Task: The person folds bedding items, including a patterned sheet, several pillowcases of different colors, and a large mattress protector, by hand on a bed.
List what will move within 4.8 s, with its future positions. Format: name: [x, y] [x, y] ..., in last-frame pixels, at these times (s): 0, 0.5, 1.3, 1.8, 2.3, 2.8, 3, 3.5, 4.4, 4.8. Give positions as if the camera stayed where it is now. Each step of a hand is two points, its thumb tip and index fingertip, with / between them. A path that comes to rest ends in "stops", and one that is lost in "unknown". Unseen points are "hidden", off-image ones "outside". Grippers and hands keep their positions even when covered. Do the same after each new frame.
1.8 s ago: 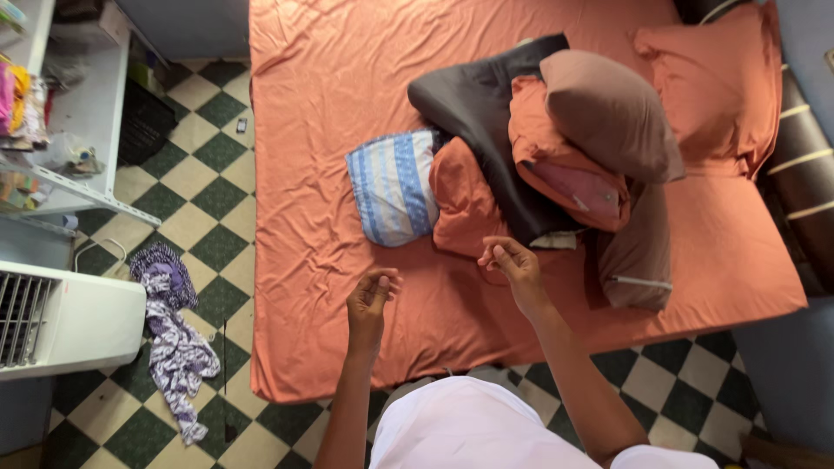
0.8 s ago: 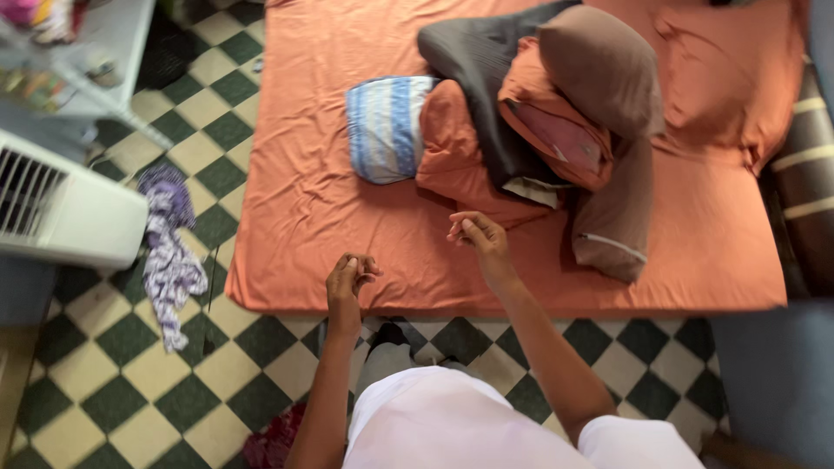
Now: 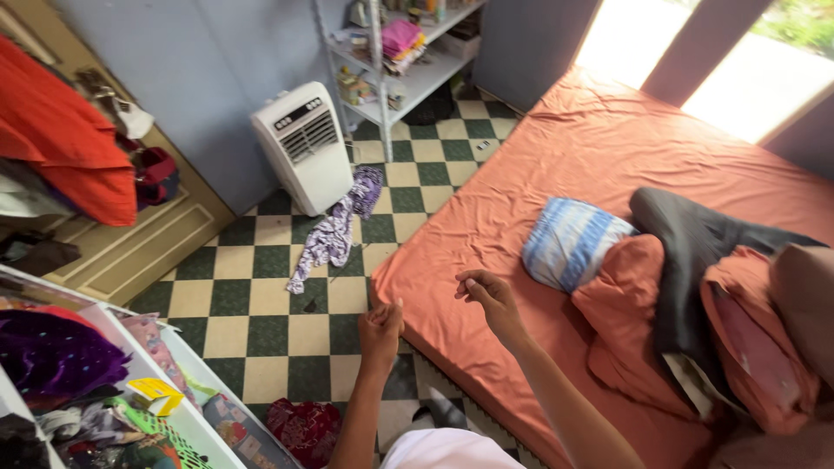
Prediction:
pink pillow in loose orange pillowcase: [758, 336] [758, 336] [758, 336] [758, 336] [758, 336] [758, 336] [758, 336] [758, 336] [758, 336] [752, 364]
left hand: [399, 300]/[383, 329] [347, 290]/[349, 322] [393, 291]/[410, 302] [501, 315]/[489, 341] [586, 343]/[586, 365] [722, 359]/[723, 362] [747, 375]/[747, 378] [737, 377]/[735, 380] [722, 370]/[718, 372] [721, 371]/[717, 373]
right hand: [470, 282]/[459, 280] [429, 270]/[419, 270] [492, 262]/[480, 259] [582, 279]/[570, 276] [680, 322]/[667, 315] [829, 407]/[814, 396] outside/[832, 418] [777, 427]/[770, 417] [760, 418]/[797, 401] [750, 409]/[749, 417]

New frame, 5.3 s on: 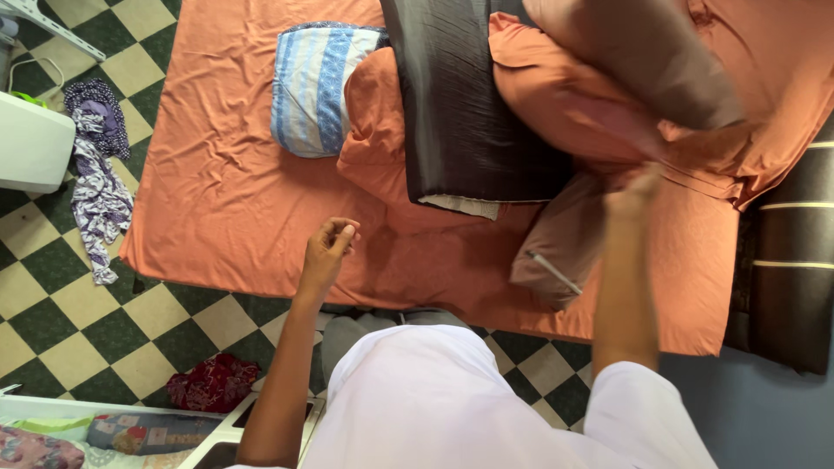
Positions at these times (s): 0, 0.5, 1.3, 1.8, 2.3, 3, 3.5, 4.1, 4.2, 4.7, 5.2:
blue and white patterned sheet: [317, 89] [317, 89] [317, 89] [317, 89] [316, 100] [289, 107] [225, 193] [279, 214] [272, 217] [310, 218] [285, 203]
pink pillow in loose orange pillowcase: [573, 102] [554, 130] [490, 107] stops
brown square pillow: [632, 52] [330, 191] stops
left hand: [350, 228]/[356, 226] [326, 229]/[333, 227] [205, 233]/[215, 230] [183, 201]/[192, 200] [169, 198]/[179, 198] [178, 208]/[187, 206] [174, 234]/[137, 219] [198, 220]/[160, 189] [211, 212]/[172, 177] [247, 208]/[244, 197] [246, 222]/[218, 203]
right hand: [644, 153]/[643, 151] [541, 185]/[588, 180] [296, 166]/[301, 132] [280, 149]/[278, 121] [289, 144]/[289, 140] [311, 122]/[316, 140] [203, 53]/[230, 92] [176, 211]/[216, 214] [175, 218]/[218, 216] [250, 144]/[273, 149] [326, 198]/[324, 181]

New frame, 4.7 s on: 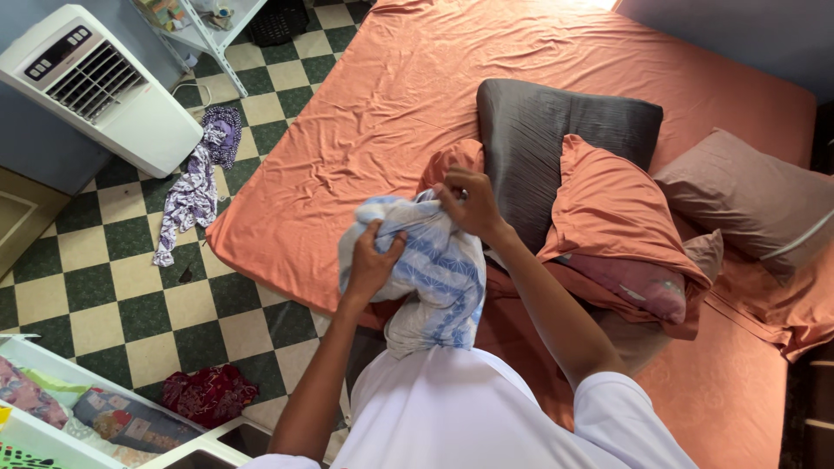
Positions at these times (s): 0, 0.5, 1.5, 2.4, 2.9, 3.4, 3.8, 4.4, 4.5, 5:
blue and white patterned sheet: [424, 267] [395, 249] [434, 211] [375, 289] [371, 265] [338, 235] [327, 283] [285, 296] [270, 297] [111, 304]
left hand: [404, 235]/[398, 227] [409, 243]/[395, 221] [345, 251]/[323, 230] [363, 249]/[367, 261] [344, 250]/[327, 269] [273, 252]/[238, 239] [291, 255]/[240, 243] [214, 287]/[203, 277] [180, 291]/[171, 284] outside
right hand: [435, 186]/[447, 196] [431, 257]/[429, 243] [508, 150]/[528, 162] [400, 233]/[403, 214] [413, 210]/[400, 215] [368, 170]/[365, 168] [316, 277]/[280, 253] [294, 266]/[300, 250] [295, 278]/[311, 245] [204, 253]/[196, 247]

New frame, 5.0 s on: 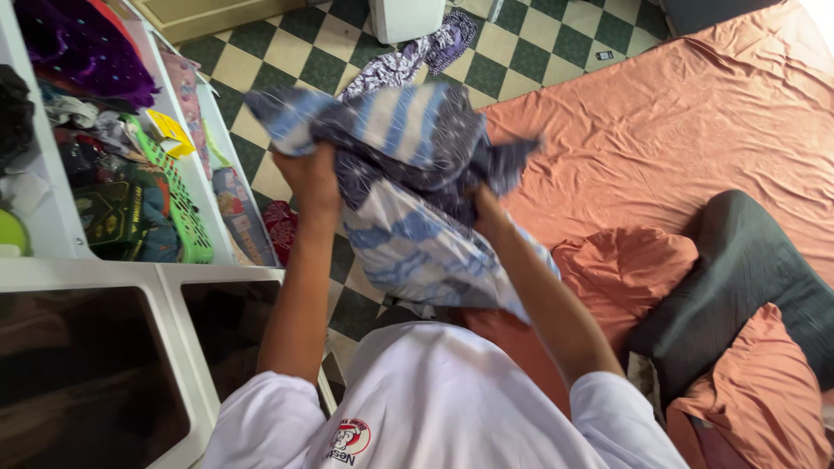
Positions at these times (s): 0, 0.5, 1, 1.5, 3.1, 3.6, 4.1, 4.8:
blue and white patterned sheet: [410, 189] [406, 123] [406, 147] [403, 174] [379, 95] [355, 89] [329, 82] [340, 133]
left hand: [332, 126]/[315, 108] [238, 98]/[223, 78] [391, 125]/[360, 91] [333, 60]/[319, 49] [307, 140]/[269, 146] [297, 116]/[276, 124] [293, 117]/[277, 124] [284, 105]/[278, 111]
right hand: [465, 189]/[456, 175] [495, 17]/[478, 7] [397, 52]/[382, 14] [426, 165]/[424, 88] unknown

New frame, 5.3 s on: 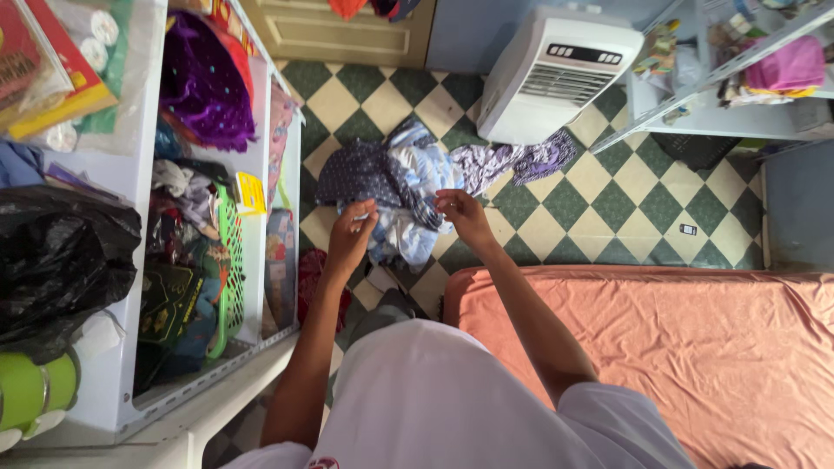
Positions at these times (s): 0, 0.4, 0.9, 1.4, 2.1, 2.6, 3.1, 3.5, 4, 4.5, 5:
left hand: [375, 215]/[372, 202] [378, 223]/[378, 208] [401, 219]/[403, 207] [408, 234]/[415, 226] [485, 354]/[491, 351] outside outside outside outside outside outside
right hand: [443, 205]/[439, 196] [456, 205]/[451, 194] [486, 213]/[482, 203] [483, 248]/[481, 239] [535, 425]/[535, 413] outside outside outside outside outside outside

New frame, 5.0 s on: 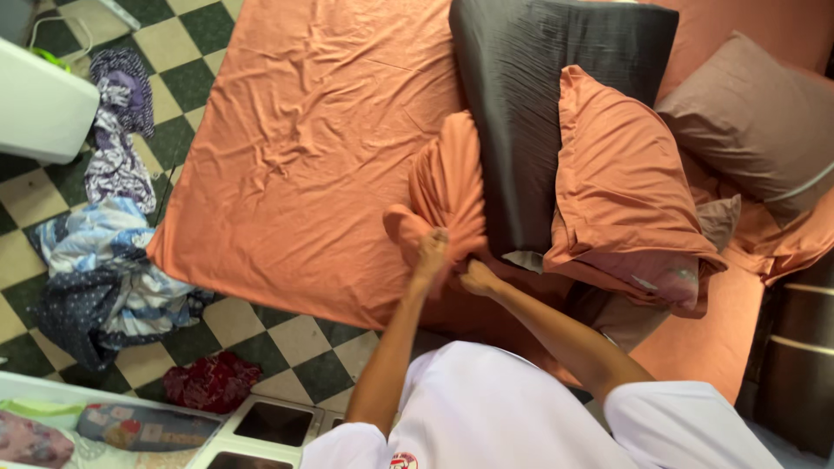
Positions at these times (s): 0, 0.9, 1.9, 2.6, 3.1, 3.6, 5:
loose orange sheet: [443, 202] [448, 311] [271, 312] [239, 154] [247, 229] [238, 254] [296, 209]
left hand: [449, 235]/[449, 243] [432, 438]/[433, 424] [303, 354]/[257, 339] [235, 270]/[141, 270] [147, 282]/[144, 273] [2, 227]/outside [207, 247]/[220, 249]
right hand: [450, 270]/[447, 266] [427, 277]/[411, 256] [244, 173]/[232, 132] outside [297, 134]/[292, 101] [272, 289]/[264, 260] [354, 204]/[337, 172]

